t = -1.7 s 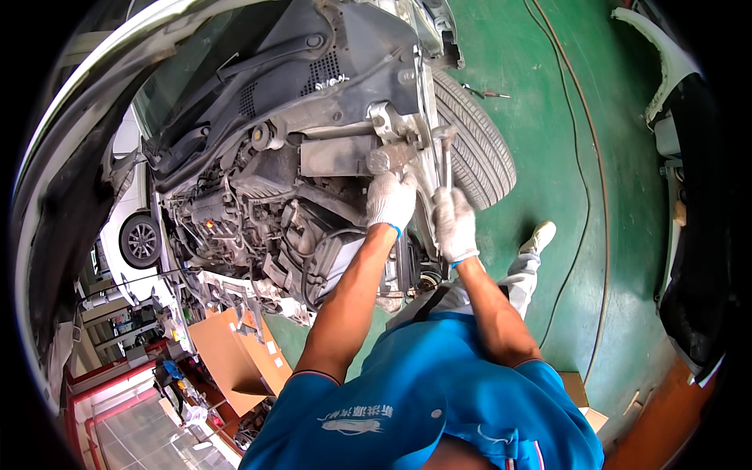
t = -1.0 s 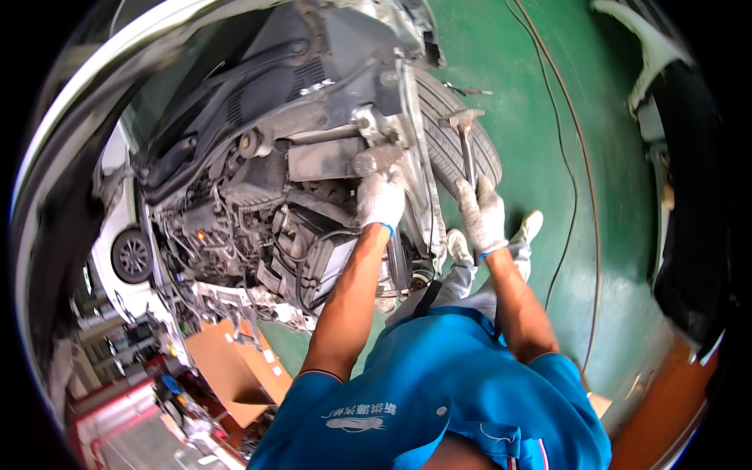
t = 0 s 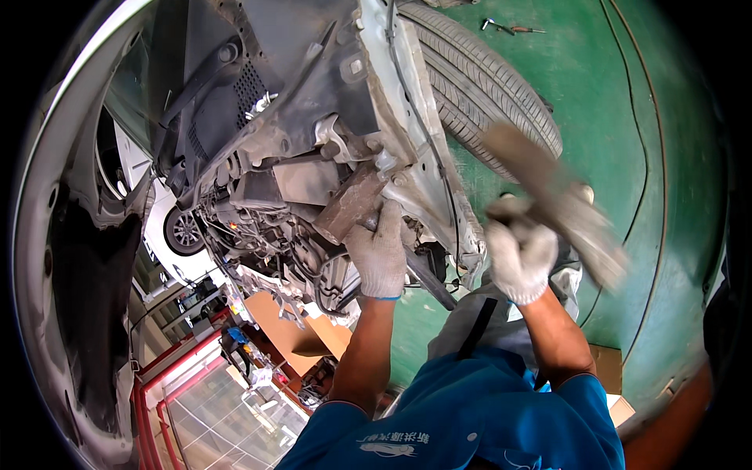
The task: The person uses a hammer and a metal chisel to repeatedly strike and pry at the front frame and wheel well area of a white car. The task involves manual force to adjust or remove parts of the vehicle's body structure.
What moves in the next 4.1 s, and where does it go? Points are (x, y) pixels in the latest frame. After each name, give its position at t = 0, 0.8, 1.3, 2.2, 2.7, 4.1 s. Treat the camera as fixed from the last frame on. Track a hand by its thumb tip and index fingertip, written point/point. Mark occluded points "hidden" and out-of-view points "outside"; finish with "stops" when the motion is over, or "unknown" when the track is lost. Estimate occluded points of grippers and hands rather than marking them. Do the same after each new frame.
heavy block-head sledge hammer: (351, 204) (354, 202) (359, 196) (374, 218) (398, 280) (450, 156)
slim chisel-tip body hammer: (535, 211) (524, 206) (431, 191) (490, 180) (399, 126) (429, 83)
left hand: (391, 198)/(397, 214) (394, 195)/(399, 208) (395, 193)/(401, 209) (405, 218)/(409, 226) (418, 271)/(428, 277) (450, 129)/(462, 143)
right hand: (478, 223)/(481, 201) (463, 211)/(467, 210) (448, 214)/(454, 208) (498, 227)/(517, 198) (440, 174)/(464, 130) (459, 96)/(478, 64)

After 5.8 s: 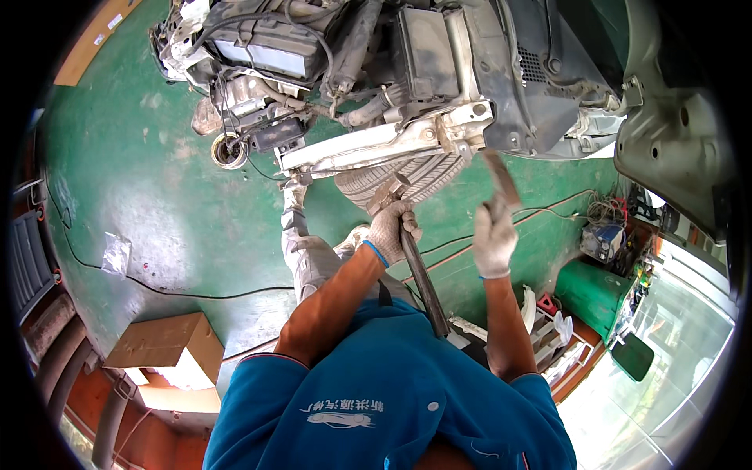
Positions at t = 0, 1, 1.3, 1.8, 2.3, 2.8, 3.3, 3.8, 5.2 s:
heavy block-head sledge hammer: (389, 195) (353, 191) (321, 150) (346, 90) (397, 77) (433, 94) (452, 98) (462, 71) (452, 70)
slim chisel-tip body hammer: (499, 202) (476, 234) (493, 239) (474, 244) (428, 257) (418, 205) (412, 156) (400, 129) (396, 126)
left hand: (410, 203)/(404, 207) (378, 197)/(376, 204) (354, 161)/(350, 171) (363, 116)/(356, 123) (398, 107)/(383, 106) (421, 112)/(422, 95) (434, 115)/(453, 99) (432, 84)/(453, 78) (423, 87)/(434, 84)
right hand: (480, 204)/(486, 204) (463, 247)/(457, 258) (479, 253)/(469, 252) (452, 252)/(443, 241) (402, 267)/(395, 264) (395, 210)/(383, 207) (387, 161)/(377, 153) (366, 146)/(362, 142) (374, 137)/(357, 129)

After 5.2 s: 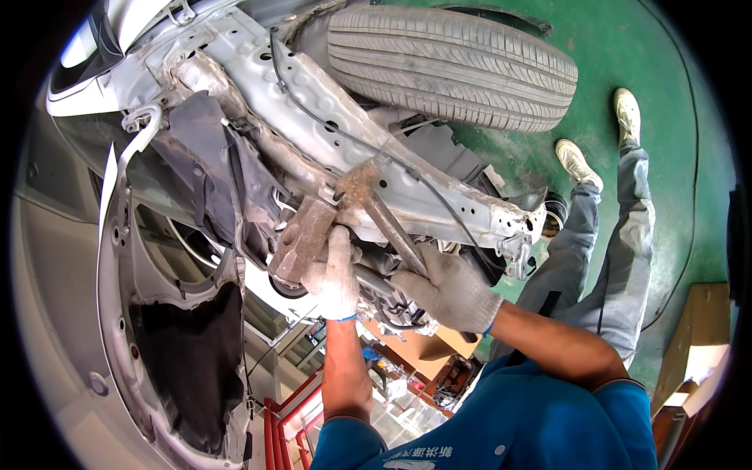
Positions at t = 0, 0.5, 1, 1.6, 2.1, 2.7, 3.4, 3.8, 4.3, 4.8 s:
heavy block-head sledge hammer: (303, 241) (299, 250) (308, 253) (305, 254) (303, 255) (301, 236) (311, 230) (328, 234) stops
slim chisel-tip body hammer: (390, 226) (384, 230) (389, 233) (384, 231) (418, 207) (493, 235) (376, 204) (394, 206) (398, 207) (458, 169)
left hand: (338, 232)/(329, 220) (339, 230)/(332, 223) (339, 236)/(322, 228) (332, 237)/(305, 223) (334, 241)/(312, 230) (337, 221)/(319, 211) (345, 213)/(321, 198) (356, 215)/(351, 209) stops
right hand: (397, 281)/(411, 268) (402, 277)/(424, 269) (400, 283)/(421, 264) (398, 281)/(420, 268) (410, 280)/(427, 272) (420, 235)/(429, 211) (390, 258)/(403, 242) (403, 259)/(418, 246) (406, 267)/(421, 255) (438, 248)/(437, 238)

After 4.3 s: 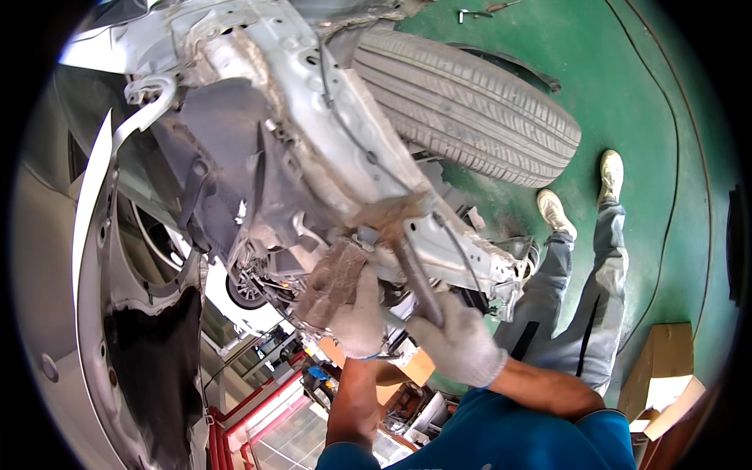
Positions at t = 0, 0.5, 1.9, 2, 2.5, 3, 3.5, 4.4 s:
heavy block-head sledge hammer: (334, 286) (331, 285) (330, 284) (332, 282) (358, 261) (412, 356) (343, 352) (436, 222)
slim chisel-tip body hammer: (411, 264) (485, 243) (440, 252) (571, 249) (588, 236) (479, 292) (397, 214) (240, 188)
left hand: (360, 265)/(358, 260) (364, 265)/(358, 255) (361, 258)/(348, 249) (364, 260)/(357, 254) (390, 269)/(386, 257) (436, 359)/(434, 345) (354, 349)/(364, 348) (422, 190)/(434, 202)
right hand: (416, 326)/(427, 314) (455, 315)/(453, 305) (432, 325)/(434, 316) (452, 329)/(449, 323) (553, 306)/(574, 270) (508, 333)/(510, 286) (454, 275)/(469, 217) (312, 224)/(315, 168)

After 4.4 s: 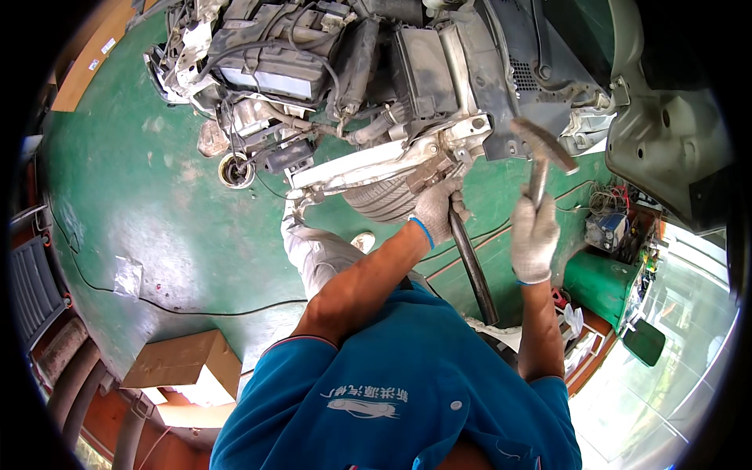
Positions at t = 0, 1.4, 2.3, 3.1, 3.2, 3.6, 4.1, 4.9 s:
heavy block-head sledge hammer: (430, 173) (421, 170) (369, 188) (320, 134) (325, 122) (341, 103) (408, 147) (412, 142)
slim chisel-tip body hammer: (538, 179) (484, 190) (476, 211) (473, 248) (476, 250) (439, 236) (461, 198) (484, 203)
left hand: (460, 181)/(456, 188) (446, 185)/(444, 190) (400, 195)/(396, 203) (350, 140)/(348, 149) (355, 132)/(351, 140) (364, 120)/(355, 129) (418, 162)/(410, 169) (423, 157)/(413, 164)
right hand: (517, 199)/(520, 199) (480, 204)/(485, 209) (467, 225)/(466, 234) (457, 255)/(447, 258) (455, 261)/(457, 257) (421, 243)/(416, 239) (447, 214)/(445, 214) (468, 207)/(464, 212)

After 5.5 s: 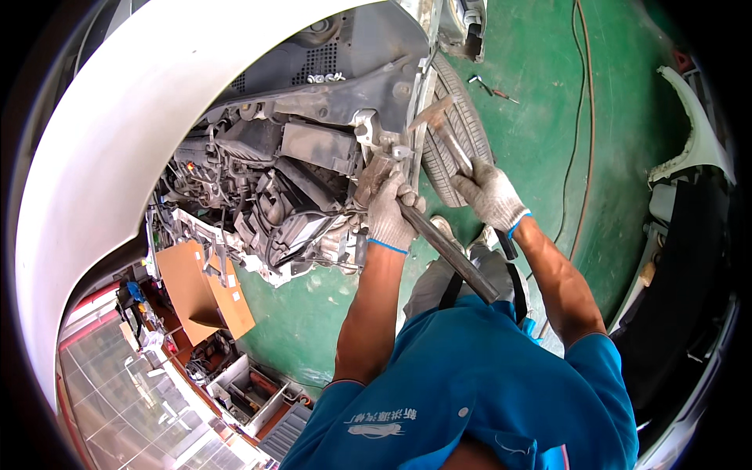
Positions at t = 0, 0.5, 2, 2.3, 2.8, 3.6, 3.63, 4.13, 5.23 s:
heavy block-head sledge hammer: (375, 179) (378, 176) (304, 239) (306, 235) (300, 233) (370, 147) (371, 147) (357, 157) (359, 163)
slim chisel-tip body hammer: (455, 148) (487, 146) (416, 189) (456, 208) (428, 197) (428, 194) (429, 193) (417, 195) (418, 188)
left hand: (397, 169)/(395, 183) (398, 173)/(397, 181) (323, 245)/(322, 254) (324, 244)/(323, 253) (319, 244)/(320, 249) (377, 171)/(361, 151) (376, 171)/(360, 152) (377, 169)/(361, 154) (369, 171)/(372, 155)
right hand: (455, 181)/(466, 178) (475, 176)/(478, 179) (396, 197)/(397, 201) (432, 210)/(426, 214) (406, 211)/(414, 204) (415, 211)/(423, 190) (413, 212)/(421, 190) (418, 209)/(420, 191) (405, 211)/(428, 180)

